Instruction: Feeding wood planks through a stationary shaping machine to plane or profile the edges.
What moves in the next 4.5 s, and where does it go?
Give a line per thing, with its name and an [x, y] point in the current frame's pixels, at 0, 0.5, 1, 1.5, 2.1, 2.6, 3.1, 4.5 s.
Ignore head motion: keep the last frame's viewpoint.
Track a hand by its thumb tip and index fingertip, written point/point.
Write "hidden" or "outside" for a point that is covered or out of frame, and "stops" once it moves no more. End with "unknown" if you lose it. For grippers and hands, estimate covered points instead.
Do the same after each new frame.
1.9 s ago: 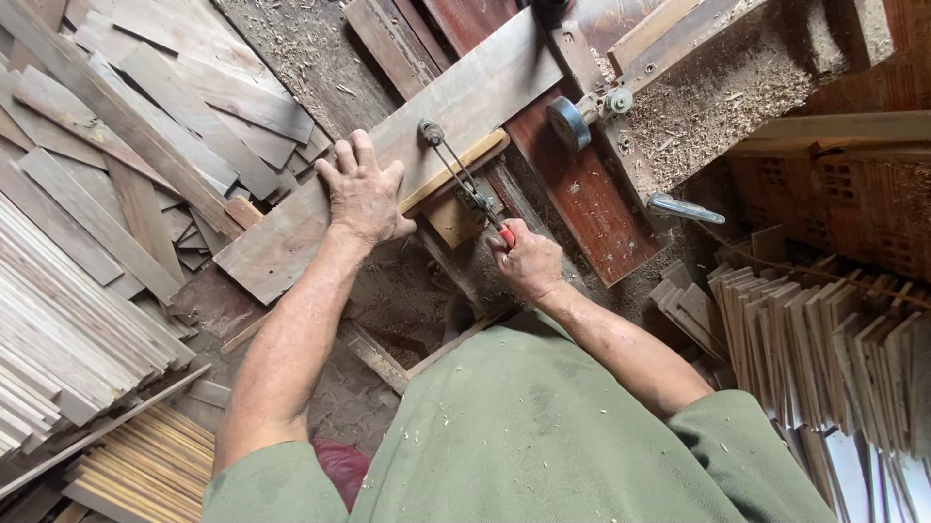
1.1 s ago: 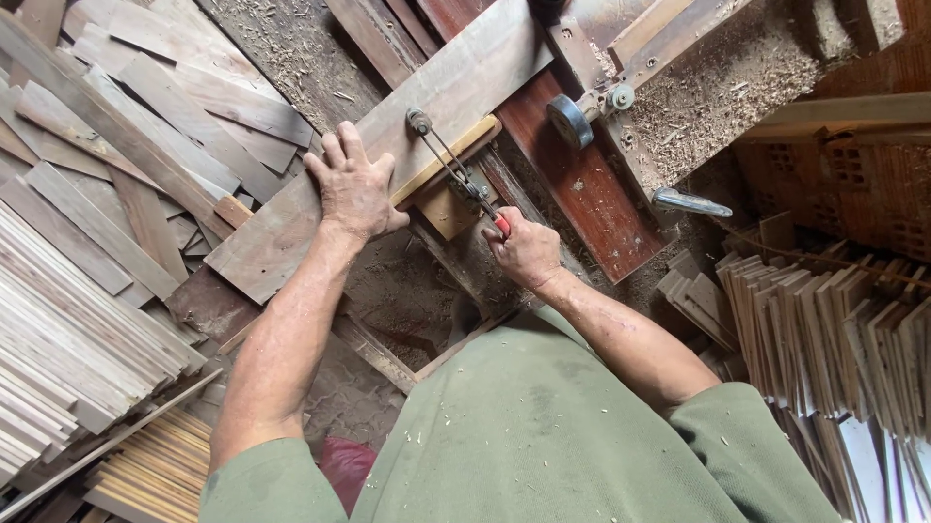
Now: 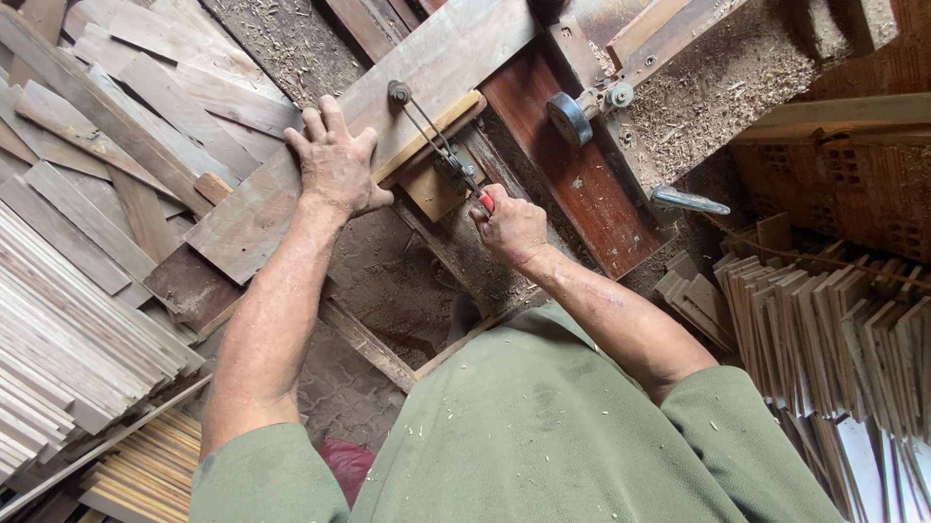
plain pale wooden plank: [364, 131] [359, 118] [339, 92] [315, 74] [256, 164] [353, 359] [308, 435] [645, 252]
dark red wooden sliding carriage: [346, 189] [342, 177] [330, 163] [309, 151] [317, 168] [396, 255] [429, 314] [429, 314]
red-handled toggle clamp: [454, 163] [449, 154] [435, 114] [424, 110] [425, 130] [521, 229] [538, 267] [538, 267]
left hand: [387, 200]/[363, 151] [384, 192]/[356, 140] [375, 162]/[345, 104] [363, 140]/[329, 93] [241, 187]/[244, 192] [307, 418]/[304, 411] [393, 498]/[384, 493] [557, 137]/[515, 152]
right hand: [472, 207]/[489, 194] [467, 197]/[484, 184] [459, 166]/[472, 159] [472, 132]/[455, 156] [468, 178]/[477, 196] [558, 302]/[543, 299] [597, 399]/[607, 363] [733, 333]/[715, 320]

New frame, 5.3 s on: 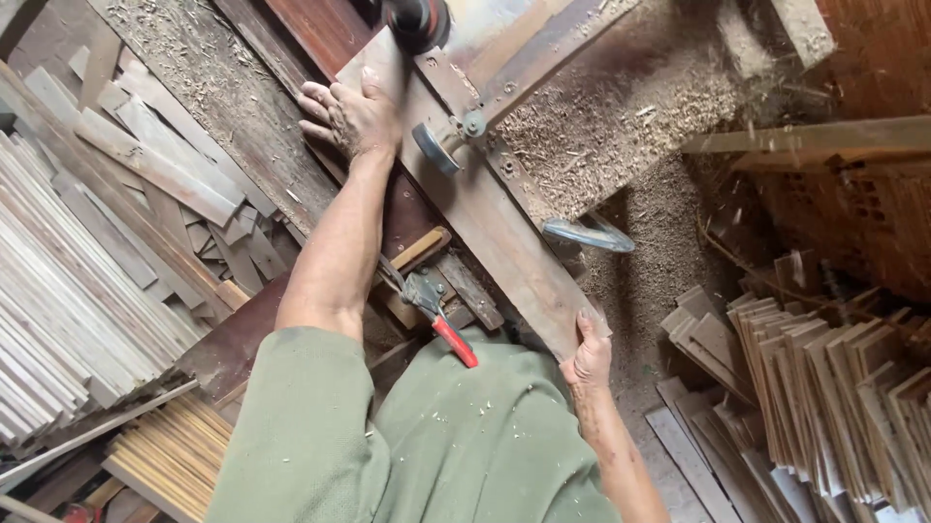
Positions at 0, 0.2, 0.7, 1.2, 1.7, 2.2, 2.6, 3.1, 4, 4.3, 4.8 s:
plain pale wooden plank: [468, 200] [465, 190] [452, 172] [467, 161] [431, 143] [406, 99] [394, 63] [390, 71] [366, 29] [371, 30] [365, 23]
left hand: [367, 72]/[330, 88] [358, 57]/[327, 72] [332, 26]/[309, 47] [415, 102]/[385, 127] [370, 85]/[353, 111] [310, 1]/[286, 16] [315, 4]/[290, 32] [377, 74]/[351, 90] outside outside outside
right hand: [584, 312]/[583, 291] [579, 301]/[584, 284] [566, 278]/[562, 273] [550, 319]/[588, 304] [457, 301]/[459, 270] [394, 253]/[394, 210] [376, 221]/[379, 175] [379, 232]/[372, 184] [303, 118]/[293, 73] [290, 95]/[282, 50] [264, 61]/[258, 14]

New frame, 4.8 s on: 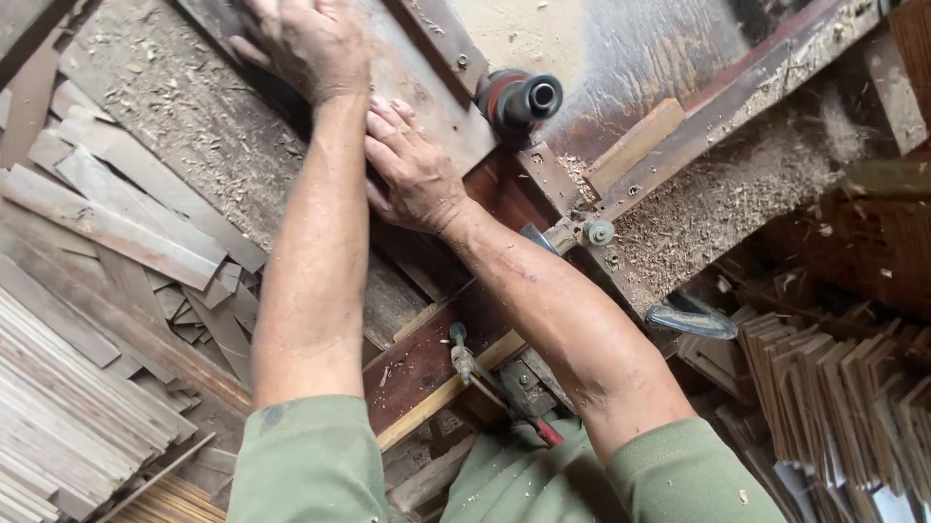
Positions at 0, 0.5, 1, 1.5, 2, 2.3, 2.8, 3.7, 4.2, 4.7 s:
plain pale wooden plank: [393, 58] [349, 41] [305, 209] outside outside outside outside stops
wooden plank with dark knot: hidden hidden hidden hidden [509, 429] [509, 429] [509, 429] [473, 473] [470, 476] [459, 516]
left hand: outside outside [372, 201]/[321, 195] outside/[518, 507] outside outside unknown
right hand: [358, 180]/[356, 127] [313, 194]/[305, 145] [628, 438]/[614, 405] [659, 423]/[643, 404] [618, 429]/[600, 404] [579, 399]/[561, 380] [585, 360]/[581, 329] [517, 415]/[494, 385] [534, 427]/[518, 403] outside

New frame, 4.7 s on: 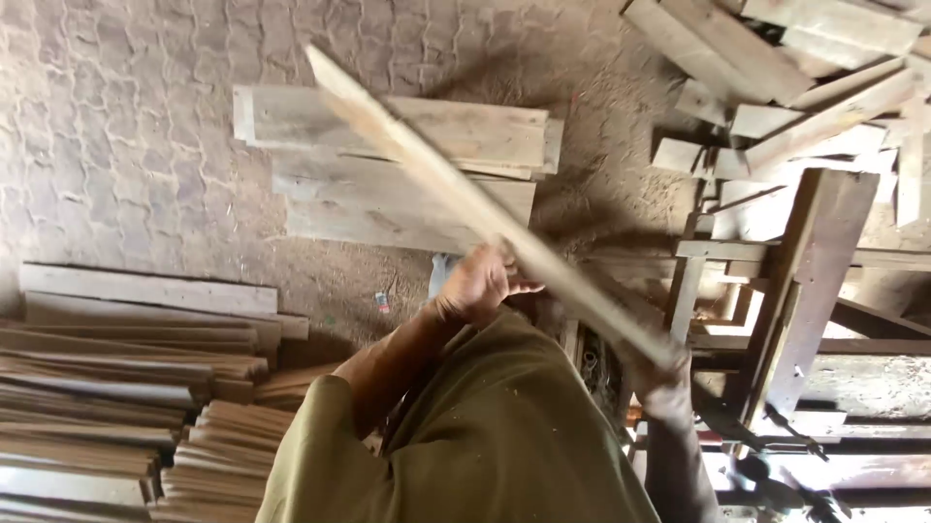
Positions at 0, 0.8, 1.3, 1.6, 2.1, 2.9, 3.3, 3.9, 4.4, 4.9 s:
wooden plank with dark knot: [487, 218] [546, 226] [620, 246] [632, 225] [594, 268] [784, 127] [770, 164] [646, 133] [670, 134] [704, 136]
dark red wooden sliding carriage: [800, 291] [800, 291] [800, 291] [800, 291] [800, 291] [800, 291] [877, 343] [773, 270] [776, 310] [858, 304]
red-handled toggle clamp: [718, 342] [718, 342] [718, 342] [718, 342] [718, 342] [718, 342] [671, 362] [629, 343] [633, 357] [689, 328]
left hand: [514, 243]/[532, 245] [525, 220]/[610, 242] [641, 318]/[639, 303] [583, 342]/[561, 318] [621, 426]/[620, 386] [725, 318]/[750, 275] [737, 226]/[773, 181] [653, 187]/[675, 148] [646, 167]/[669, 131] [682, 167]/[712, 136]
right hand: [627, 351]/[622, 340] [594, 424]/[596, 411] [609, 433]/[597, 412] [657, 433]/[642, 426] [646, 456]/[657, 440] [666, 377]/[644, 348] [664, 374]/[691, 371] [629, 355]/[636, 353] [620, 380]/[632, 377] [676, 358]/[685, 354]

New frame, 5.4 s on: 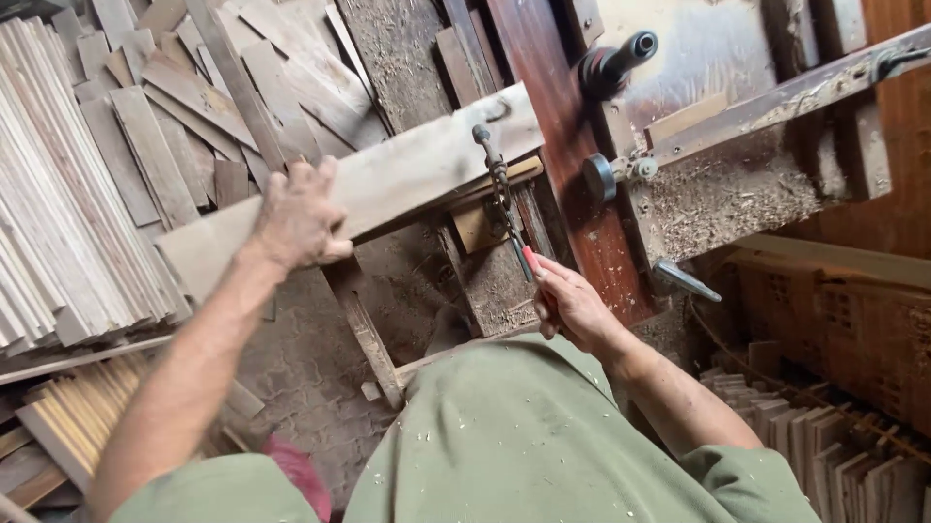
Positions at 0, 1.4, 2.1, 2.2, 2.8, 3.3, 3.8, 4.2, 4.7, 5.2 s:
wooden plank with dark knot: [354, 193] [419, 174] [432, 176] [434, 172] [439, 172] [429, 173] [431, 168] [430, 159] [428, 154] [429, 145]
dark red wooden sliding carriage: [386, 221] [412, 164] [404, 173] [401, 169] [412, 171] [398, 185] [398, 175] [406, 165] [410, 157] [412, 146]
red-handled toggle clamp: [502, 196] [511, 165] [493, 190] [492, 183] [494, 196] [496, 205] [491, 190] [495, 181] [495, 173] [498, 163]
left hand: [333, 241]/[309, 234] [401, 217]/[375, 199] [429, 188]/[406, 188] [432, 186]/[410, 188] [449, 226]/[433, 178] [447, 226]/[429, 180] [445, 222]/[430, 176] [442, 214]/[421, 175] [439, 209]/[426, 166] [442, 200]/[426, 158]
right hand: [540, 273]/[524, 253] [528, 271]/[511, 266] [504, 276]/[505, 297] [501, 272]/[504, 292] [489, 275]/[493, 284] [488, 280]/[496, 277] [493, 265]/[495, 261] [490, 254]/[496, 254] [487, 248]/[494, 246] [488, 240]/[495, 239]

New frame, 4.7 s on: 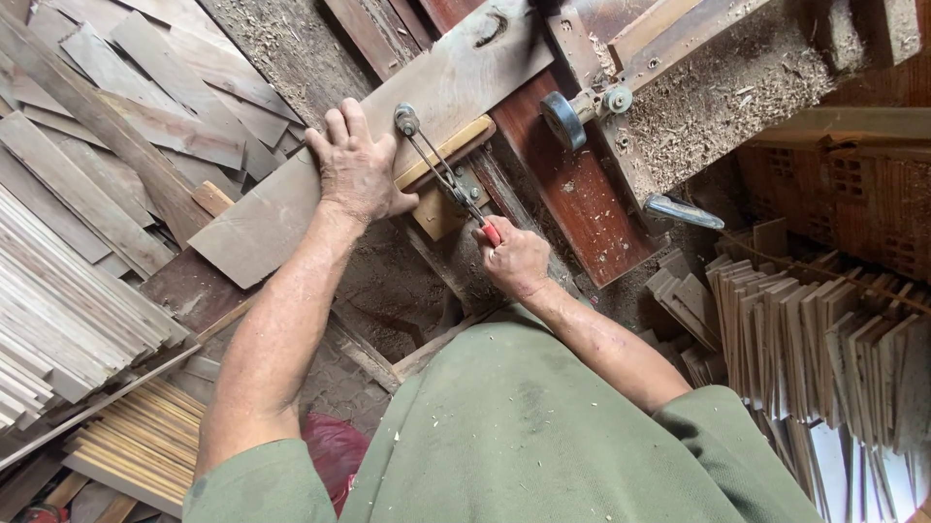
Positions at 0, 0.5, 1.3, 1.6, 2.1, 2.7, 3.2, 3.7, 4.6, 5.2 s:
wooden plank with dark knot: [375, 142] [372, 130] [361, 116] [362, 108] [353, 104] [336, 97] [326, 76] [298, 38] [294, 382] [392, 443]
dark red wooden sliding carriage: [346, 206] [342, 193] [335, 185] [336, 180] [330, 182] [313, 185] [303, 162] [276, 118] [355, 278] [409, 388]
red-handled toggle clamp: [457, 189] [455, 178] [448, 164] [443, 157] [437, 147] [429, 134] [423, 114] [412, 87] [490, 198] [523, 262]
left hand: [411, 202]/[377, 158] [411, 189]/[374, 148] [401, 178]/[372, 120] [399, 172]/[371, 109] [397, 163]/[363, 106] [393, 152]/[355, 100] [388, 118]/[336, 84] [357, 45]/[289, 42] [208, 430]/[207, 428] [328, 489]/[329, 484]
right hand: [478, 232]/[486, 225] [476, 222]/[485, 217] [467, 208]/[476, 201] [464, 201]/[471, 200] [460, 192]/[469, 194] [454, 188]/[464, 181] [445, 161]/[455, 164] [463, 139]/[452, 171] [522, 257]/[505, 238] [572, 386]/[575, 362]

